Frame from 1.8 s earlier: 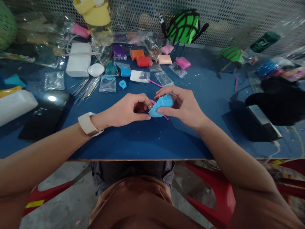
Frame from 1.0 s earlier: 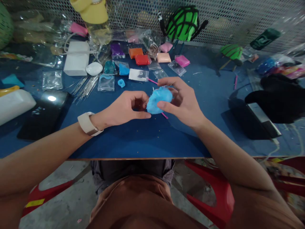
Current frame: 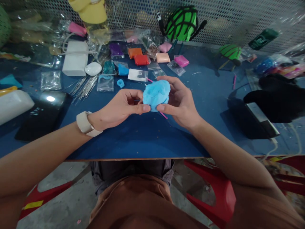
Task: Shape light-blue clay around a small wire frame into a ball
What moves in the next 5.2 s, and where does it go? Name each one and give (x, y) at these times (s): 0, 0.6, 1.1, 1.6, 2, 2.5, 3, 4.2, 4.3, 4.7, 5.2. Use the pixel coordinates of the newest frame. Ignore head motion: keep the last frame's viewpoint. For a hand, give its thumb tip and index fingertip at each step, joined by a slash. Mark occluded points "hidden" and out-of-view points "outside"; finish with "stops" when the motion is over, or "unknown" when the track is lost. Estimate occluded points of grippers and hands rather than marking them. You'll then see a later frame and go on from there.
light-blue clay on wire frame: (156, 95) (160, 96) (157, 101) (156, 102) (155, 104) (153, 101) (154, 101) (158, 104) (158, 103) (157, 106) (155, 112)
left hand: (157, 109)/(141, 108) (149, 90)/(145, 100) (151, 100)/(145, 109) (153, 102)/(140, 113) (154, 104)/(142, 114) (150, 92)/(148, 107) (151, 92)/(144, 108) (158, 109)/(145, 116) (158, 108)/(146, 115) (150, 92)/(147, 109) (154, 98)/(149, 102)
right hand: (154, 111)/(156, 80) (155, 120)/(165, 80) (153, 120)/(161, 87) (153, 122)/(160, 88) (153, 125)/(158, 90) (153, 121)/(157, 90) (154, 115)/(159, 91) (151, 118)/(159, 93) (152, 119)/(160, 92) (175, 95)/(163, 81) (164, 106)/(161, 98)

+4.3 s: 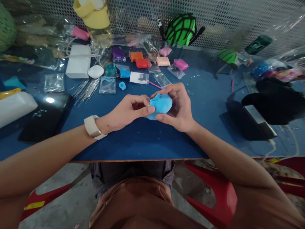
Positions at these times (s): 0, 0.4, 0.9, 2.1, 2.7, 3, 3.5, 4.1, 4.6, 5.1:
light-blue clay on wire frame: (160, 106) (159, 108) (157, 113) (159, 121) (155, 113) (161, 113) (162, 116) (162, 117) (157, 107) (156, 110)
left hand: (160, 110)/(147, 117) (152, 94)/(148, 110) (156, 101)/(151, 104) (159, 116)/(155, 111) (157, 105)/(150, 105) (160, 108)/(151, 107) (159, 107)/(152, 109) (157, 126)/(150, 111) (155, 115)/(144, 101) (154, 117)/(147, 100)
right hand: (154, 121)/(161, 94) (176, 98)/(165, 84) (166, 108)/(162, 100) (163, 111)/(159, 106) (166, 110)/(161, 99) (169, 105)/(165, 96) (168, 106)/(163, 96) (166, 106)/(162, 98) (164, 116)/(155, 88) (161, 118)/(154, 92)

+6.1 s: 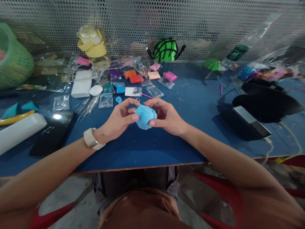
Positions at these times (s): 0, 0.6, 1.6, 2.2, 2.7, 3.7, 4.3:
light-blue clay on wire frame: (145, 116) (145, 120) (147, 125) (147, 125) (147, 125) (147, 125) (144, 122)
left hand: (139, 118)/(138, 106) (139, 116)/(141, 112) (145, 135)/(142, 119) (147, 137)/(144, 120) (148, 131)/(144, 121) (148, 138)/(143, 119) (143, 126)/(140, 115)
right hand: (147, 128)/(144, 106) (149, 130)/(145, 110) (150, 127)/(142, 110) (148, 134)/(143, 113) (146, 135)/(143, 115) (147, 129)/(143, 113) (149, 125)/(145, 105)

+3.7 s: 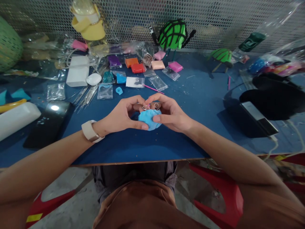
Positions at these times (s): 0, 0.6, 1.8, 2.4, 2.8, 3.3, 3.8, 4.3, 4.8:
light-blue clay on wire frame: (150, 118) (148, 116) (150, 119) (148, 112) stops
left hand: (151, 132)/(146, 112) (147, 120)/(143, 107) (156, 117)/(144, 120) (149, 101)/(145, 112) (151, 110)/(147, 114) (153, 111)/(148, 112) (154, 115)/(145, 114) (151, 114)/(146, 115) (150, 111)/(143, 114)
right hand: (151, 123)/(146, 105) (153, 118)/(149, 97) (148, 115)/(151, 104) (153, 107)/(154, 96) (150, 112)/(153, 98) (148, 117)/(154, 99) (147, 116)/(155, 100) (148, 117)/(155, 100) (149, 118)/(157, 98)

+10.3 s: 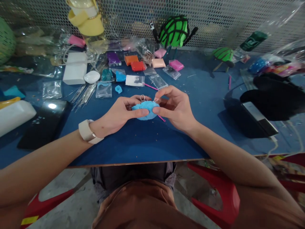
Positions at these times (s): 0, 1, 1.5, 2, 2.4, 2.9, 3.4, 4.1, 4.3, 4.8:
right hand: (151, 120)/(157, 100) (147, 122)/(154, 104) (150, 117)/(155, 104) (153, 108)/(154, 101) (151, 112)/(154, 102) (149, 114)/(153, 104) (149, 113)/(154, 98) (149, 119)/(157, 98) stops

